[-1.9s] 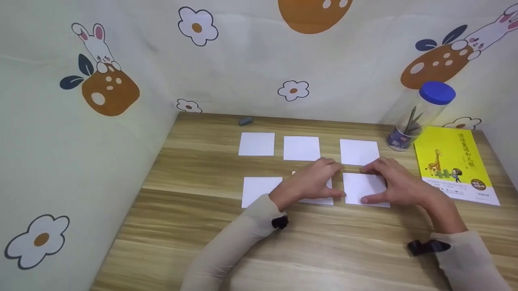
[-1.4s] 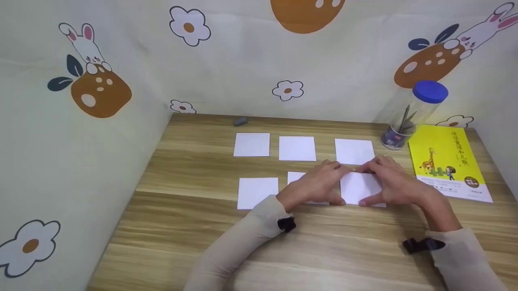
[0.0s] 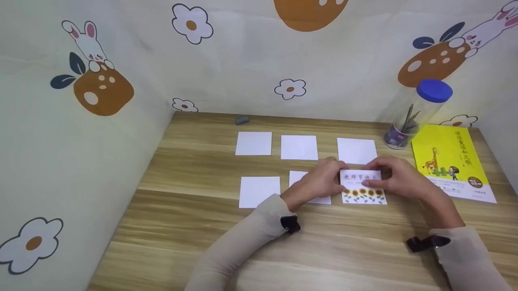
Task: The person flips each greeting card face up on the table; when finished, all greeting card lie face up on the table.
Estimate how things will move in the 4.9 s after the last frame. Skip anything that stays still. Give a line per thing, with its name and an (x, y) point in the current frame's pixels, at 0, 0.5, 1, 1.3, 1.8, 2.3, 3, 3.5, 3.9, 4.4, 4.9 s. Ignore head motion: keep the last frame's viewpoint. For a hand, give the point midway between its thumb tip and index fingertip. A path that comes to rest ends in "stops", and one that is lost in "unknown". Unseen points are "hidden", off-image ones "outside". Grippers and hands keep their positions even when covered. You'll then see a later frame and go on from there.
left hand: (344, 182) (337, 177) (301, 167) (294, 175) (295, 186) (295, 178) (309, 171) (295, 170) (293, 179) (292, 180) (280, 176)
right hand: (358, 179) (362, 181) (330, 176) (311, 182) (309, 185) (306, 179) (315, 164) (314, 171) (316, 179) (318, 180) (310, 177)

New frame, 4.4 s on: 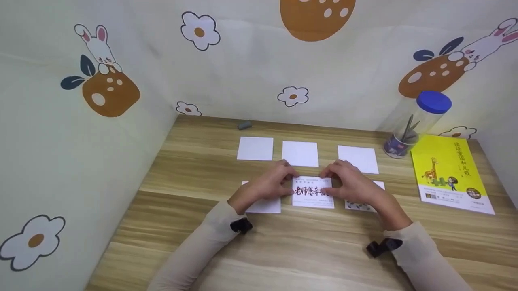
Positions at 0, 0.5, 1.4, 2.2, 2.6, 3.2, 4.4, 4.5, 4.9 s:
plum blossom greeting card: (261, 198) (261, 198) (261, 192) (262, 191) (256, 176) (263, 185) (259, 189) stops
left hand: (293, 186) (280, 181) (254, 192) (252, 184) (257, 165) (258, 169) (245, 182) (245, 182) (265, 168)
right hand: (318, 187) (311, 184) (265, 194) (263, 189) (263, 172) (264, 174) (269, 185) (269, 185) (288, 170)

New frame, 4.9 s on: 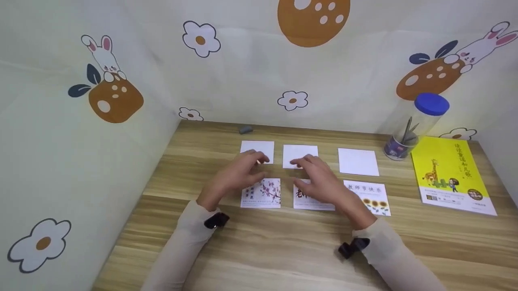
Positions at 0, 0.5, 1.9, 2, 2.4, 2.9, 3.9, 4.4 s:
greeting card with red calligraphy 师恩难忘: (359, 162) (359, 162) (353, 147) (354, 145) (353, 150) (358, 159) stops
left hand: (265, 171) (315, 162) (346, 153) (350, 155) (339, 153) (338, 160) (319, 152) (286, 153)
right hand: (288, 173) (357, 160) (348, 153) (351, 149) (364, 148) (362, 163) (344, 160) (317, 161)

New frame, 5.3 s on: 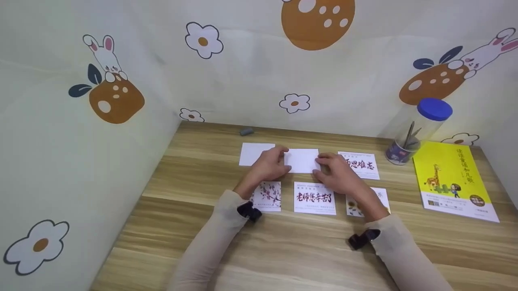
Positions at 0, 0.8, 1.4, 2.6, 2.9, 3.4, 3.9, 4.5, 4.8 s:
pink carnation greeting card: (302, 160) (303, 160) (304, 155) (313, 161) stops
left hand: (288, 161) (289, 152) (287, 147) (296, 159) (299, 164) (302, 165) (271, 152) (237, 152) (241, 154)
right hand: (312, 168) (309, 167) (310, 164) (322, 162) (322, 166) (321, 164) (290, 165) (265, 166) (264, 169)

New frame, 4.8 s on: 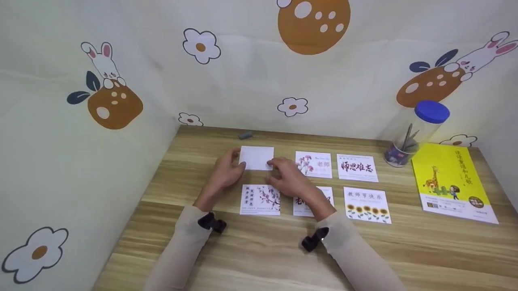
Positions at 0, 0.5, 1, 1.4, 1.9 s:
greeting card with red calligraphy 桃李满天下: (257, 158) (257, 153) (268, 148) (256, 159) (256, 159)
left hand: (239, 158) (238, 150) (264, 154) (252, 158) (247, 162)
right hand: (263, 173) (263, 170) (263, 152) (269, 154) (263, 176)

